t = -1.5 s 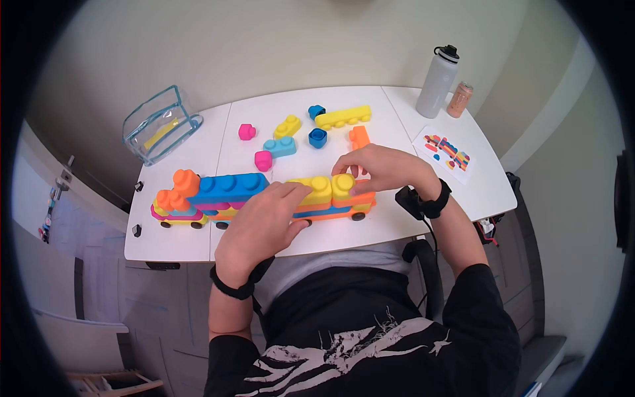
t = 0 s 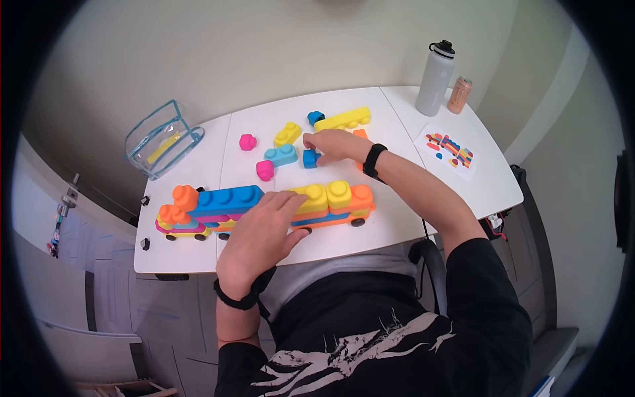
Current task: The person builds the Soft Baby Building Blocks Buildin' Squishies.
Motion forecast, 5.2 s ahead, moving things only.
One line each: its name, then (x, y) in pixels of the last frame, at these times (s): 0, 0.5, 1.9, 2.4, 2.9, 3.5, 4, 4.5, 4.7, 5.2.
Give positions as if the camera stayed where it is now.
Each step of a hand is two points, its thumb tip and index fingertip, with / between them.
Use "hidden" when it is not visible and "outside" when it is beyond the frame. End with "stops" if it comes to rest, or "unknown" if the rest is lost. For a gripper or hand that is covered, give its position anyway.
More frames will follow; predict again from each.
small blue single-stud block: (311, 158) (323, 148) (350, 200) stops
long yellow four-stud block: (342, 120) (342, 120) (341, 122) (342, 118) (330, 172) (320, 183) (318, 186) (313, 187) (315, 188) (313, 195)
left hand: (303, 231)/(304, 196) (302, 230)/(304, 194) (287, 232)/(287, 202) (272, 237)/(269, 207) (281, 205)/(277, 172) (279, 201)/(279, 177) (273, 197)/(277, 173) (272, 203)/(275, 175) (278, 207)/(275, 174) (274, 237)/(270, 199)
right hand: (320, 161)/(311, 145) (333, 149)/(321, 136) (365, 114)/(357, 99) (367, 117)/(361, 103) (373, 156)/(362, 141) (349, 174)/(351, 160) (343, 178)/(345, 164) (338, 186)/(347, 172) (326, 146)/(331, 154) (290, 152)/(277, 145)

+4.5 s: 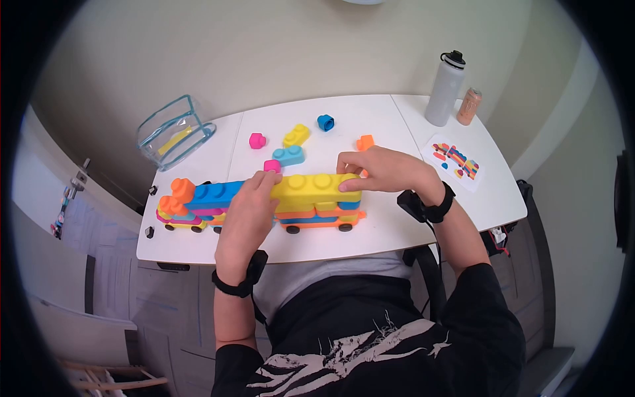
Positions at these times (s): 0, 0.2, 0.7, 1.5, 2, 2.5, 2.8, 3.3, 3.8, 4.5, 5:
light blue two-stud block: (288, 155) (288, 155) (287, 155) (306, 172) (309, 178) stops
small pink single-stud block: (257, 141) (257, 141) (257, 141) (257, 141) (257, 141) (257, 141) (257, 141) (255, 139) (268, 119) (342, 174) (333, 175)
left hand: (274, 200)/(278, 173) (279, 204)/(279, 172) (273, 233)/(272, 195) (274, 210)/(266, 168) (286, 212)/(286, 171) (282, 218)/(284, 175) (274, 232)/(274, 194) (272, 250)/(272, 215) (269, 240)/(269, 207) (279, 217)/(281, 183) (291, 213)/(295, 178)
right hand: (339, 188)/(349, 175) (330, 148)/(335, 156) (297, 153)/(285, 146) (329, 172)/(317, 160) (324, 180)/(313, 170) (327, 123)/(324, 119) (293, 131)/(282, 121) (263, 149)/(253, 147) (276, 123)/(278, 111) (361, 182)/(347, 161) (353, 182)/(338, 165)

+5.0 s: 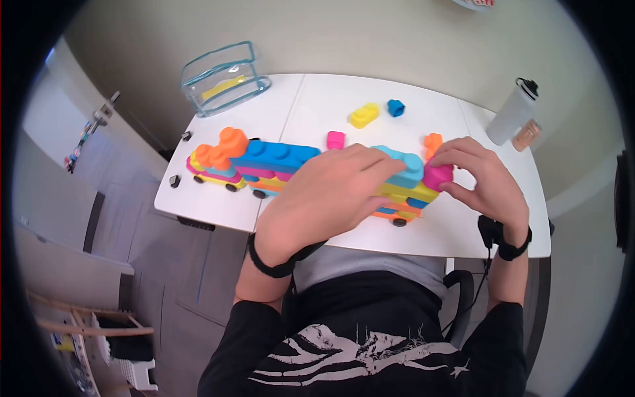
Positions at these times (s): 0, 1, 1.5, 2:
small pink single-stud block: (438, 175) (478, 179) (515, 181) (538, 186)
multicolored building block train: (311, 172) (335, 181) (384, 189) (423, 190)
left hand: (383, 202)/(400, 165) (364, 193)/(382, 155) (365, 195)/(384, 155) (257, 131)/(257, 102)
right hand: (444, 185)/(438, 164) (459, 186)/(459, 165) (505, 184)/(508, 160) (534, 191)/(538, 170)

